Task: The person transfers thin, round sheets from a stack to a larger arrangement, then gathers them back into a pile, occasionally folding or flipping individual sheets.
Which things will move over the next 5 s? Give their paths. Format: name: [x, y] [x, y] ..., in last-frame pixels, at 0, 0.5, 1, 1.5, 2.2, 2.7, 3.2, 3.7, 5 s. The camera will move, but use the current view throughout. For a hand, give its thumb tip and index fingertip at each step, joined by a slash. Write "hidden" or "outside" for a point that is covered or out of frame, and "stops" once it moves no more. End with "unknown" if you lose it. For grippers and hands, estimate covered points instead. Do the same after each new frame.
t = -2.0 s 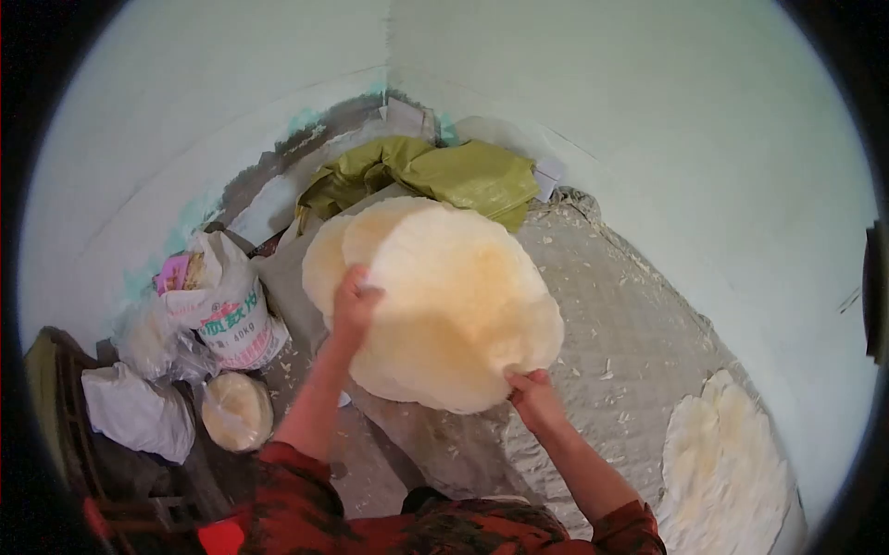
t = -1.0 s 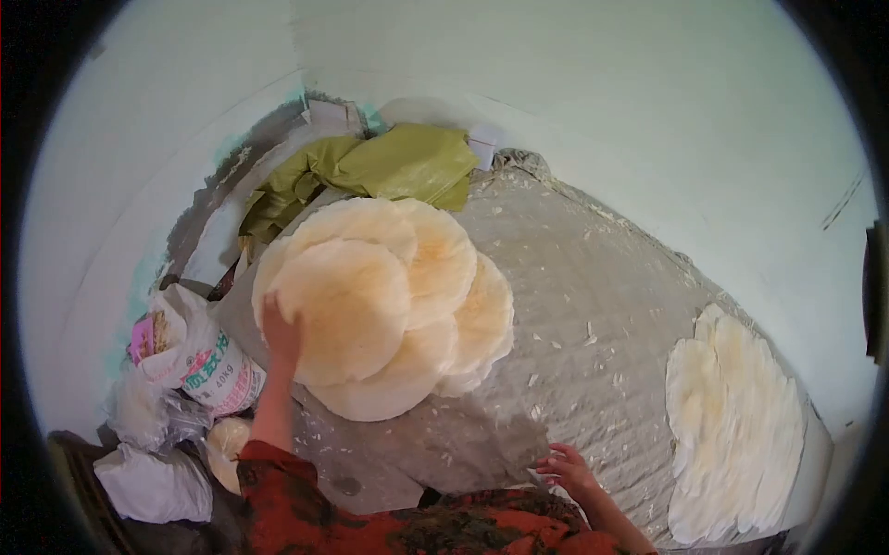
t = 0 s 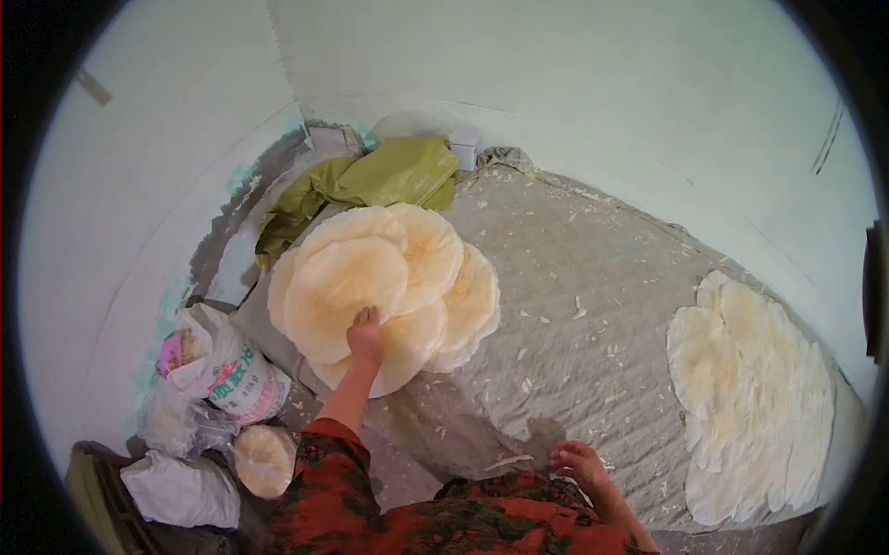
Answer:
bunch of thin round sheets: [344, 297] [347, 296] [338, 299] [360, 258] stops
bunch of thin round sheets: [702, 357] [702, 357] [702, 357] [702, 357] [705, 356] [741, 317] [776, 306] [724, 332] [592, 411]
left hand: [374, 326]/[373, 309] [373, 329]/[364, 310] [349, 360]/[340, 343] [354, 337]/[336, 316] [611, 427]/[604, 398] [602, 421]/[597, 390] [605, 417]/[600, 386] [600, 419]/[595, 389] [547, 439]/[555, 439]
right hand: [564, 453]/[560, 446] [564, 457]/[559, 451] [556, 453]/[552, 448] [608, 452]/[603, 447] [740, 353]/[739, 362] [774, 339]/[773, 340] [801, 307]/[800, 306] [752, 361]/[755, 361] [645, 435]/[646, 437]

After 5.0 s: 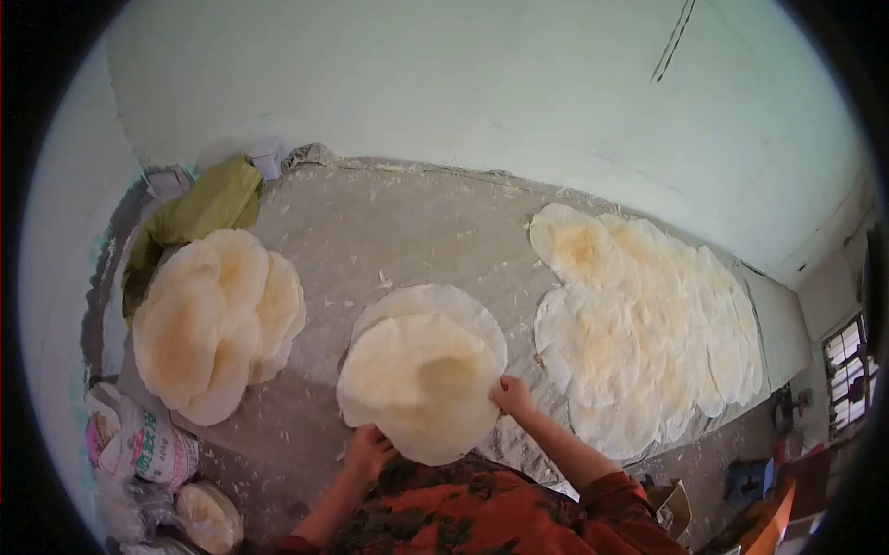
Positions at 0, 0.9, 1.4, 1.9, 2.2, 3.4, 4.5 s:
bunch of thin round sheets: [421, 382] [430, 350] [435, 346] [261, 296] [151, 311] [168, 328] [168, 328]
bunch of thin round sheets: [581, 340] [581, 340] [581, 340] [581, 340] [581, 340] [581, 340] [658, 306]
left hand: [370, 421]/[386, 420] [374, 393]/[372, 395] [378, 384]/[378, 378] [150, 291]/[160, 270] [90, 331]/[96, 333] [204, 374]/[187, 360] [456, 397]/[455, 376]
right hand: [490, 392]/[494, 394] [504, 361]/[507, 361] [496, 364]/[486, 359] [293, 283]/[291, 266] [228, 379]/[235, 367] [405, 422]/[405, 422] [702, 303]/[697, 303]

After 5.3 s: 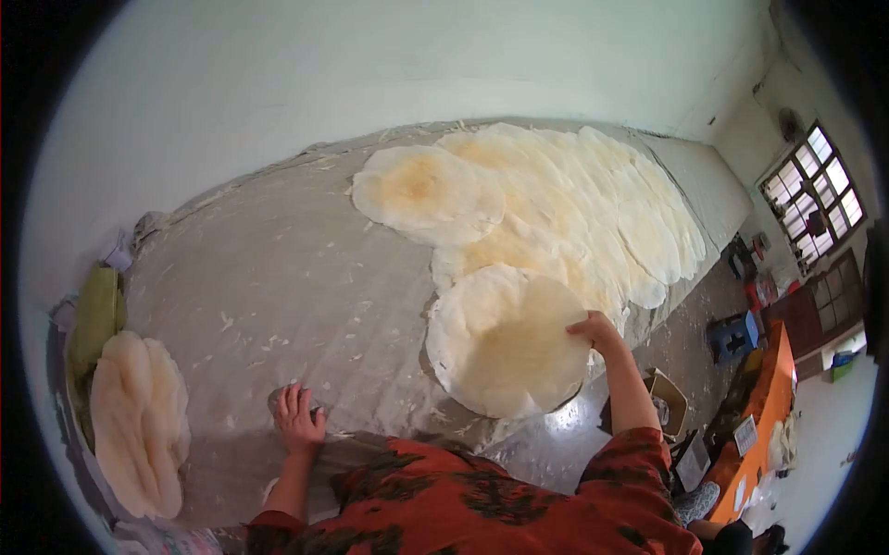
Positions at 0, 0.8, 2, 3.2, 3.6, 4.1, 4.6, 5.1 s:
bunch of thin round sheets: [511, 341] [102, 375] [141, 430] [136, 414] stops
bunch of thin round sheets: [414, 187] [414, 187] [414, 187] [414, 187] [413, 189] [437, 158] [444, 200] [395, 142]
left hand: [318, 413]/[306, 393] [249, 469]/[242, 462] [177, 453]/[161, 444] [319, 377]/[293, 350] [320, 372]/[296, 343] [317, 371]/[297, 341] [317, 369]/[295, 341] [312, 375]/[288, 350]
right hand: [570, 326]/[569, 319] [61, 345]/[63, 328] [310, 413]/[305, 406] [420, 261]/[418, 257] [470, 201]/[476, 202] [480, 146]/[481, 147] [494, 196]/[502, 192] [397, 135]/[399, 128]

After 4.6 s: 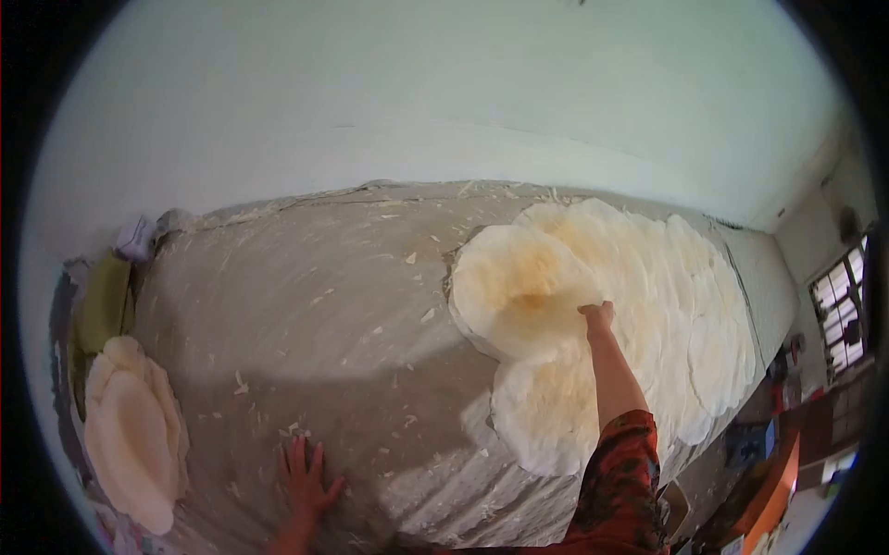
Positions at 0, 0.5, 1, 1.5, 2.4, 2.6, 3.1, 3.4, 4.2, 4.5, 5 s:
bunch of thin round sheets: [521, 291] [501, 269] [225, 511] [95, 488] [94, 493] [139, 455] stops
bunch of thin round sheets: [547, 409] [547, 409] [547, 409] [547, 409] [547, 409] [547, 409] [547, 409] [558, 398] [591, 405] [562, 441] [570, 326]
left hand: [342, 482]/[320, 450] [334, 486]/[310, 455] [243, 544]/[256, 519] [127, 511]/[126, 503] [156, 504]/[136, 497] [155, 496]/[136, 486] [390, 521]/[378, 492] [390, 514]/[374, 484] [402, 516]/[385, 485] [394, 511]/[378, 480] [398, 512]/[384, 477]
right hand: [580, 306]/[589, 301] [534, 327]/[539, 308] outside/[149, 546] [88, 459]/[75, 430] [350, 548]/[354, 539] [367, 552]/[369, 542] [574, 466]/[586, 458] [613, 429]/[626, 429] [640, 423]/[637, 412] [612, 414]/[614, 413] [651, 314]/[651, 316]

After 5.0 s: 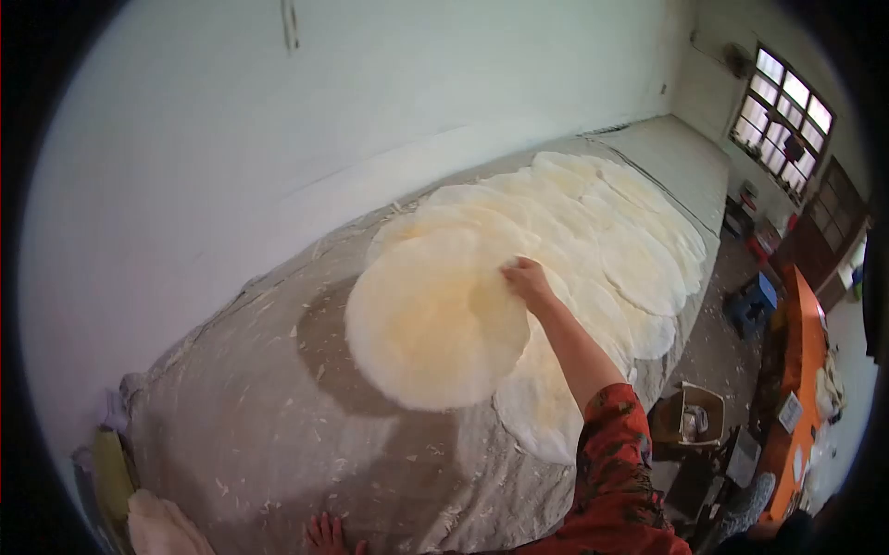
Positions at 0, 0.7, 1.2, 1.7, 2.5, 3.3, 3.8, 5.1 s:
bunch of thin round sheets: [436, 322] [456, 309] [396, 294] [371, 528] outside [155, 542] [168, 547] [165, 534]
left hand: [362, 543]/[335, 517] [363, 544]/[335, 522] [359, 549]/[332, 527] outside outside outside outside outside/[246, 554]
right hand: [502, 269]/[503, 271] [506, 293]/[513, 295] [418, 227]/[411, 225] [426, 509]/[421, 494] outside/[333, 543] outside outside [500, 469]/[498, 468]

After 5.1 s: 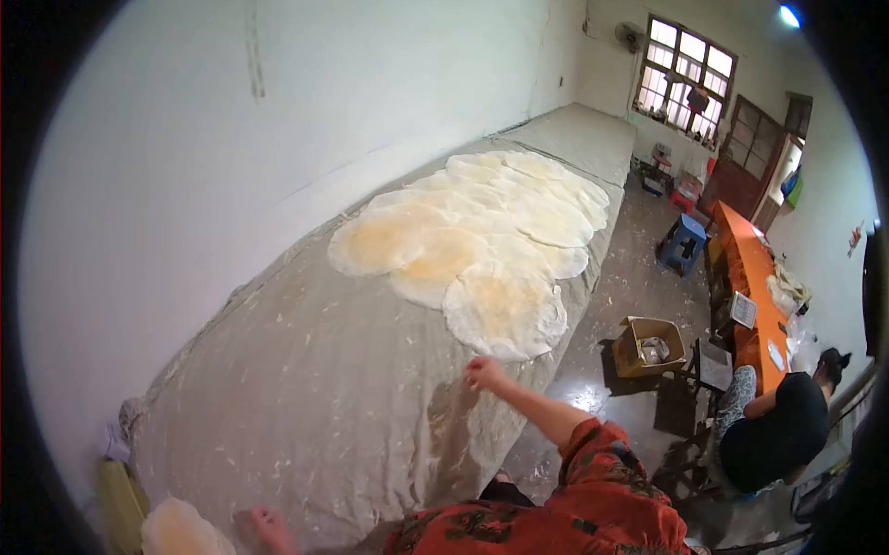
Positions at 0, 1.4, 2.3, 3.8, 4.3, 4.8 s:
bunch of thin round sheets: [504, 308] [423, 217] [376, 248] [326, 360] [337, 476] [343, 471]
left hand: [273, 520]/[263, 513] [383, 421]/[360, 412] [383, 418]/[362, 413] [329, 434]/[339, 415] [326, 523]/[316, 517] [332, 522]/[326, 510]
right hand: [466, 372]/[464, 372] [424, 193]/[421, 194] [420, 230]/[423, 224] [271, 283]/[260, 266] [381, 405]/[381, 400] [390, 417]/[391, 411]

